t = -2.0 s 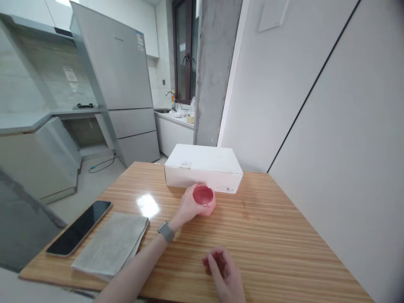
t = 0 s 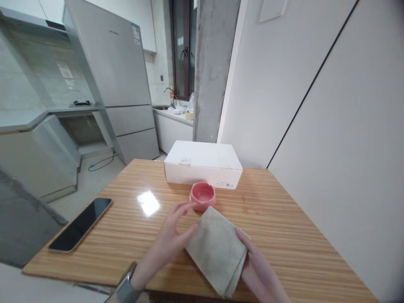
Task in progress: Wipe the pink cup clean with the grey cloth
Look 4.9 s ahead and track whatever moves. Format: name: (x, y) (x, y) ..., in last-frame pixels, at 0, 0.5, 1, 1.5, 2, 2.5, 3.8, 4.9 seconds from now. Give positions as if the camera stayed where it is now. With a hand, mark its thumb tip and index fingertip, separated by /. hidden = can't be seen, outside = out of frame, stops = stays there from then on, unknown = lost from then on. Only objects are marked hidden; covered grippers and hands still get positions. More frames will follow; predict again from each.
pink cup: (203, 196) (203, 196) (203, 191) (202, 201) (200, 202) (197, 196) (198, 203) (199, 201)
grey cloth: (216, 249) (250, 201) (215, 183) (216, 186) (213, 187) (212, 185) (211, 192) (212, 192)
left hand: (196, 226)/(197, 207) (210, 210)/(202, 183) (213, 204)/(201, 179) (199, 187)/(208, 183) (199, 188)/(206, 186) (201, 190)/(198, 180) (201, 198)/(207, 188) (197, 188)/(204, 186)
right hand: (235, 228)/(226, 228) (258, 194)/(252, 193) (213, 193)/(212, 181) (212, 205)/(206, 190) (207, 206)/(202, 192) (203, 206)/(198, 191) (203, 207)/(199, 217) (201, 205)/(198, 214)

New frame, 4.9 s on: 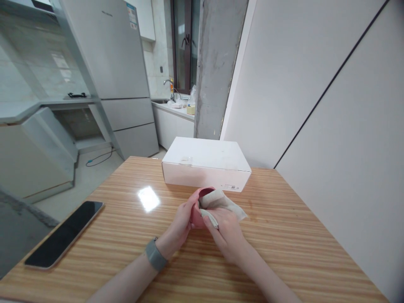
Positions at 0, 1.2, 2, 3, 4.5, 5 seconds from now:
pink cup: (201, 208) (206, 205) (203, 196) (205, 200) (205, 202) (205, 204)
grey cloth: (221, 205) (226, 205) (223, 197) (226, 200) (225, 203) (226, 203)
left hand: (200, 194)/(207, 190) (201, 197)/(213, 200) (200, 196)/(209, 193) (204, 199)/(216, 197) (202, 200)/(212, 200) (203, 200)/(212, 201)
right hand: (205, 215)/(200, 225) (211, 212)/(206, 220) (206, 201)/(204, 213) (209, 203)/(207, 214) (213, 207)/(211, 220) (210, 212)/(205, 218)

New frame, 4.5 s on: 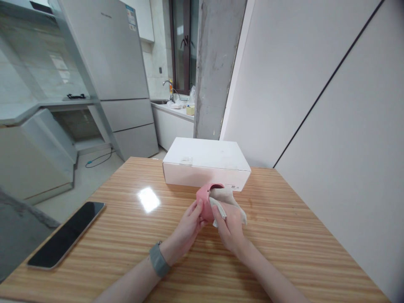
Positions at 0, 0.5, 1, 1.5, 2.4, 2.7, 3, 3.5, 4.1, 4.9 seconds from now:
left hand: (203, 199)/(213, 200) (204, 200)/(213, 200) (204, 199)/(209, 198) (195, 192)/(207, 197) unknown
right hand: (214, 206)/(212, 219) (211, 211)/(206, 218) (213, 205)/(209, 214) (208, 218)/(203, 225) (211, 209)/(206, 216) (208, 219)/(201, 222) (207, 222)/(202, 226) (213, 209)/(212, 220) (211, 208)/(209, 219) (217, 204)/(214, 215)

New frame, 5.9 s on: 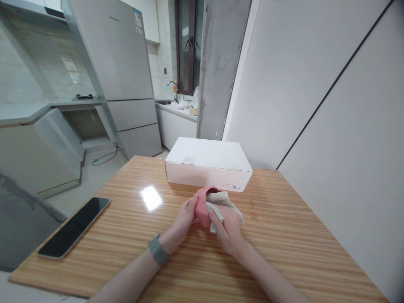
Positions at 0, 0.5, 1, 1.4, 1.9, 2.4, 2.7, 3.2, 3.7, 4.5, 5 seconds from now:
left hand: (199, 193)/(208, 198) (208, 203)/(214, 200) (199, 194)/(210, 198) (206, 203)/(215, 202) (206, 202)/(214, 205) (203, 199)/(215, 200) (207, 202)/(217, 205) (197, 194)/(211, 202) (204, 200)/(215, 201) (201, 196)/(212, 198) (207, 201)/(216, 200)
right hand: (210, 210)/(207, 222) (217, 201)/(212, 213) (208, 219)/(205, 228) (216, 208)/(213, 220) (217, 210)/(210, 216) (217, 213)/(208, 216) (218, 212)/(210, 215) (208, 228)/(199, 226) (220, 217)/(210, 220) (211, 222)/(205, 228) (217, 214)/(209, 218)

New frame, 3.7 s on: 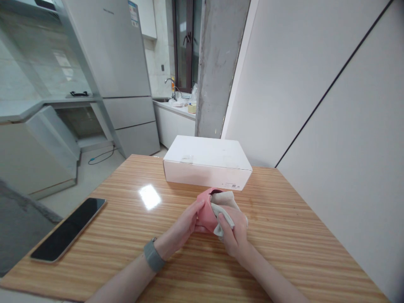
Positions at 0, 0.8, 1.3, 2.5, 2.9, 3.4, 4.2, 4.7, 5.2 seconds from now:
pink cup: (206, 210) (203, 209) (206, 206) (208, 207) (205, 208) (209, 203) (207, 205) (209, 202) (206, 207)
left hand: (204, 200)/(215, 200) (200, 196)/(211, 197) (206, 200)/(215, 200) (205, 201)/(214, 207) (201, 197)/(210, 197) (209, 206)/(213, 195) (204, 199)/(214, 196) (206, 201)/(217, 198) (202, 197)/(217, 200)
right hand: (220, 217)/(210, 220) (211, 222)/(204, 228) (217, 213)/(209, 218) (218, 215)/(208, 215) (215, 220)/(205, 218) (221, 216)/(212, 215) (214, 218)/(206, 216) (219, 218)/(210, 216) (216, 227)/(205, 220)

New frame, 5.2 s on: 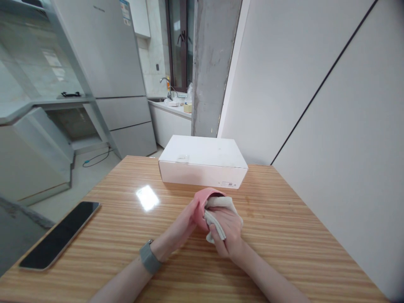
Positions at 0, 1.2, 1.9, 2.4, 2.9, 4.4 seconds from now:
grey cloth: (220, 213) (222, 208) (219, 212) (223, 208) (223, 204) (218, 205)
right hand: (213, 227)/(201, 220) (215, 219)/(206, 218) (213, 223)/(205, 228) (214, 221)/(207, 227) (238, 196)/(223, 198) (218, 210)/(211, 192)

